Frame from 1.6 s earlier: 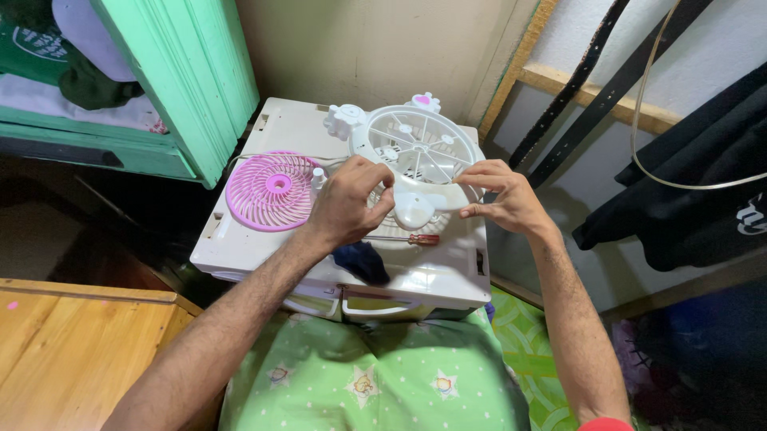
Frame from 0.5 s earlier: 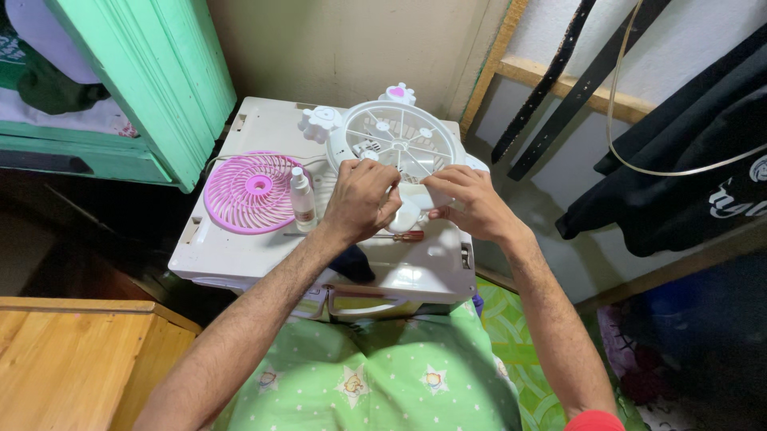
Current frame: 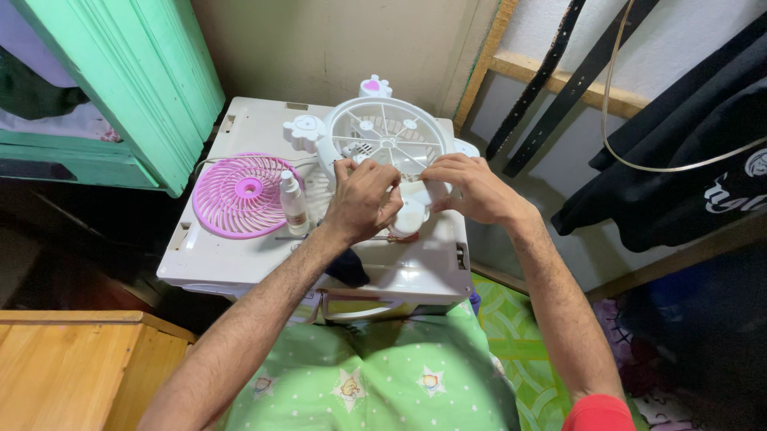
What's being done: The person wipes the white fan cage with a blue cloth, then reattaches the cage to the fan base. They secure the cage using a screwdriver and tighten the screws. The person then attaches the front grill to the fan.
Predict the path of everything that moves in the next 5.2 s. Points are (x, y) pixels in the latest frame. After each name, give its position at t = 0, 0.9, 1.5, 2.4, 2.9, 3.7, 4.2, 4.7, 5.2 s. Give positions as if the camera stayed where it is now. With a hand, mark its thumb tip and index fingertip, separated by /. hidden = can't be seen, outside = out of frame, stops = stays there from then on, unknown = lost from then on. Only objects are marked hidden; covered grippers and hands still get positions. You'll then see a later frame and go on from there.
white plastic fan cage: (383, 148) (385, 147) (388, 147) (381, 152) (376, 151) (372, 144) (364, 110) (380, 92) (393, 100)
left hand: (395, 191)/(394, 184) (394, 196)/(393, 188) (390, 199)/(390, 192) (351, 236)/(354, 232) (382, 218)/(394, 229) (377, 185)/(387, 190) (387, 144)/(380, 158) (392, 162)/(376, 155) (397, 192)/(384, 184)
right hand: (434, 213)/(421, 179) (436, 222)/(420, 186) (435, 223)/(420, 189) (409, 239)/(407, 181) (398, 247)/(386, 196) (424, 183)/(415, 155) (413, 151)/(418, 115) (430, 128)/(438, 111) (440, 120)/(438, 115)

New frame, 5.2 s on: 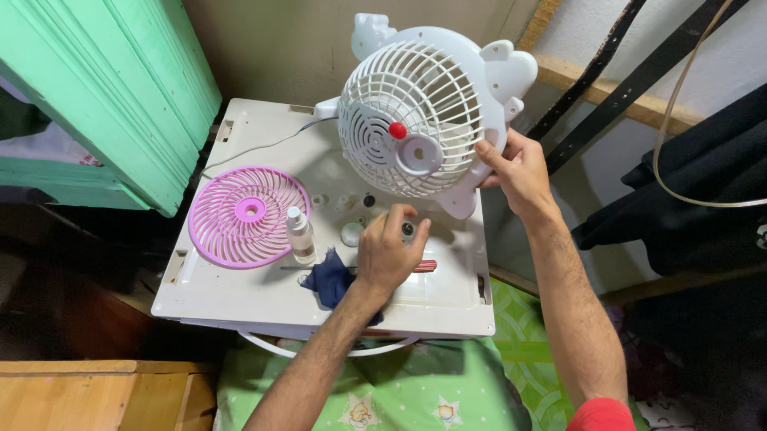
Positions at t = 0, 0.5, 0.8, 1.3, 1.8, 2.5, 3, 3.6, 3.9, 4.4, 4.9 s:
white plastic fan cage: (422, 116) (421, 128) (416, 143) (413, 150) (410, 157) stops
left hand: (426, 224)/(411, 214) (426, 224)/(412, 213) (423, 221)/(410, 213) (422, 223)/(415, 210) (433, 230)/(419, 238) (422, 226)/(424, 242) (420, 226)/(414, 239) (417, 224)/(404, 239) (411, 234)/(413, 248) (376, 221)/(409, 232) (382, 219)/(418, 218)
right hand: (478, 142)/(473, 134) (480, 155)/(466, 154) (473, 165)/(460, 169) (473, 167)/(464, 168) (469, 173)/(455, 180) (466, 180)/(460, 190) (465, 186)/(467, 191) (464, 187)/(467, 191) (464, 187)/(468, 191) (475, 189)/(476, 188) (412, 267)/(408, 254)

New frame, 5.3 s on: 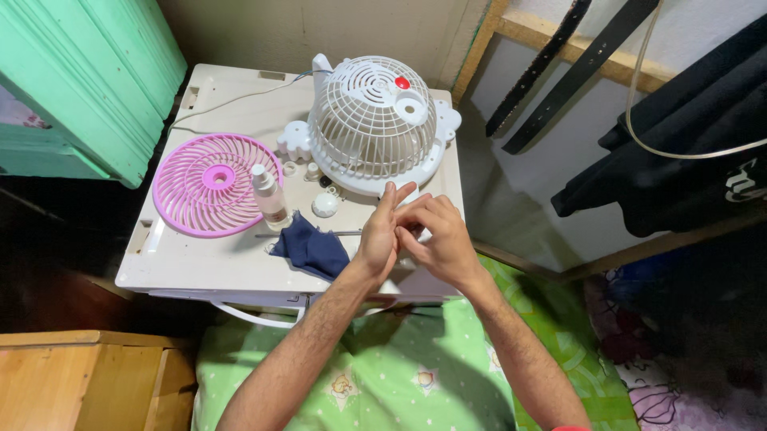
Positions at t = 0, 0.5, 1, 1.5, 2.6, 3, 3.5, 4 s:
red-handled screwdriver: (345, 233) (345, 233) (345, 233) (345, 233) (345, 233) (345, 233) (399, 239) (428, 224)
left hand: (386, 186)/(415, 184) (452, 200)/(448, 189) (419, 185)/(419, 177) (418, 186)/(417, 182) (416, 188)/(416, 181) (416, 189)/(414, 185) (403, 236)/(399, 225) (403, 239)/(395, 234)
right hand: (399, 232)/(401, 222) (452, 161)/(454, 157) (437, 159)/(438, 155) (430, 162)/(433, 158) (445, 161)/(440, 158) (428, 207)/(430, 199) (414, 240)/(411, 225) (474, 214)/(476, 199)

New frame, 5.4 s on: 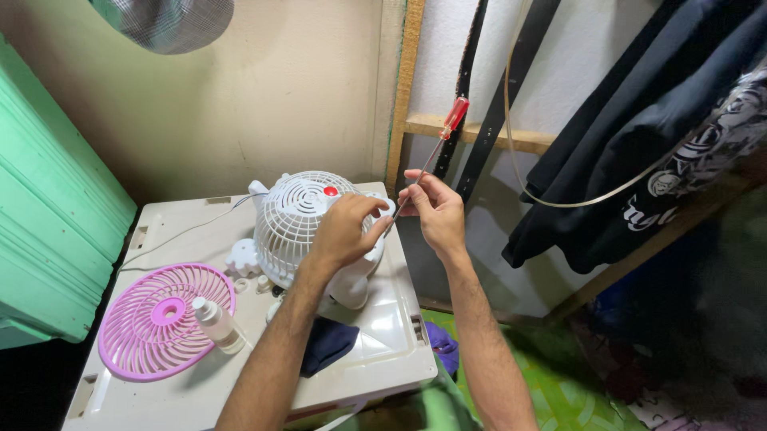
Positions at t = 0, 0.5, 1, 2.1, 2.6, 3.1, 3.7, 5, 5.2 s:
red-handled screwdriver: (427, 164) (390, 161) (375, 159) (370, 162) (363, 166) (365, 170) stops
left hand: (390, 220)/(385, 208) (383, 204)/(380, 202) (381, 204)/(381, 200) (385, 204)/(379, 201) (390, 196)/(383, 188) (383, 196)/(386, 187) (387, 202)/(384, 194) stops
right hand: (411, 186)/(406, 174) (393, 193)/(390, 189) (390, 196)/(388, 194) (389, 204)/(387, 200) (386, 208)/(385, 204) (383, 220)/(380, 212) (378, 221)/(383, 214) (374, 228)/(384, 223) (377, 228)/(379, 216)

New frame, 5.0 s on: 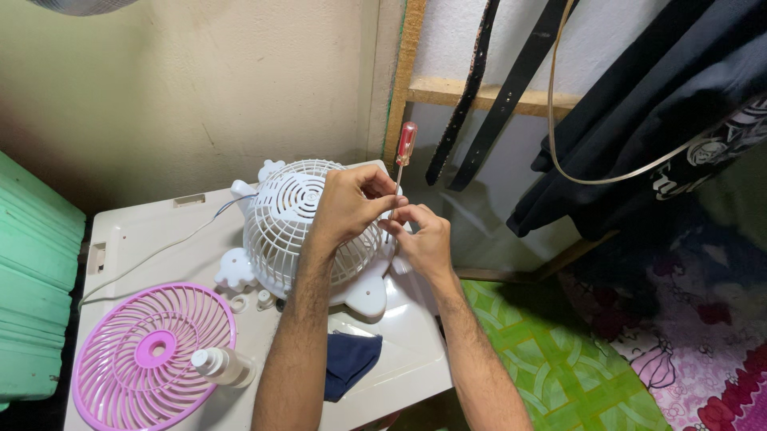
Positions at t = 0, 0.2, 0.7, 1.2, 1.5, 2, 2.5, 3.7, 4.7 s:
right hand: (382, 223)/(393, 215) (388, 224)/(387, 209) (388, 224)/(390, 215) (382, 225)/(390, 214) (392, 221)/(392, 207) (386, 220)/(387, 212) (389, 213)/(392, 195) (405, 146)/(405, 130) (402, 161)/(402, 150)

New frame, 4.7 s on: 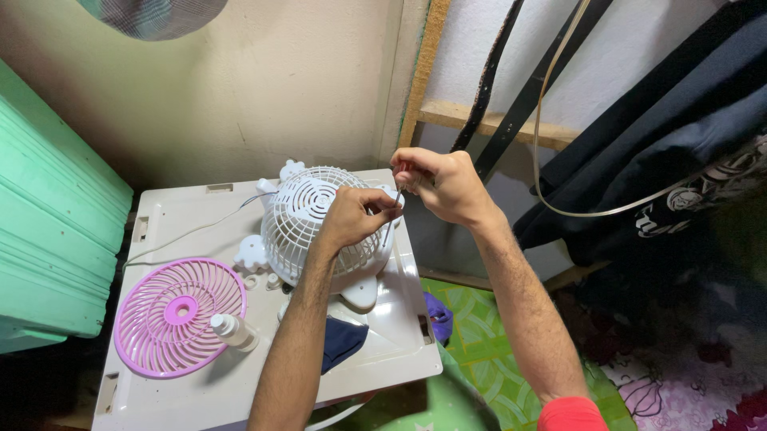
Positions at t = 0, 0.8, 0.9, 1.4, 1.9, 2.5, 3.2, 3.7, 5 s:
white plastic fan cage: (321, 225) (321, 225) (321, 225) (321, 225) (321, 225) (321, 225) (321, 225) (323, 225) (317, 201)
red-handled screwdriver: (395, 201) (399, 206) (400, 206) (399, 209) (446, 215) (410, 326) (355, 384) (335, 389) (335, 389)
left hand: (399, 214)/(396, 209) (401, 212)/(401, 204) (402, 212)/(401, 204) (402, 213)/(400, 204) (406, 235)/(403, 228) (358, 321)/(355, 315) (321, 367)/(315, 360) stops
right hand: (397, 176)/(399, 166) (392, 162)/(413, 166) (394, 161)/(415, 164) (394, 166)/(406, 154) (479, 161)/(484, 152) (442, 292)/(439, 282) (391, 339)/(386, 325) (341, 314)/(362, 269) (364, 272)/(368, 232)

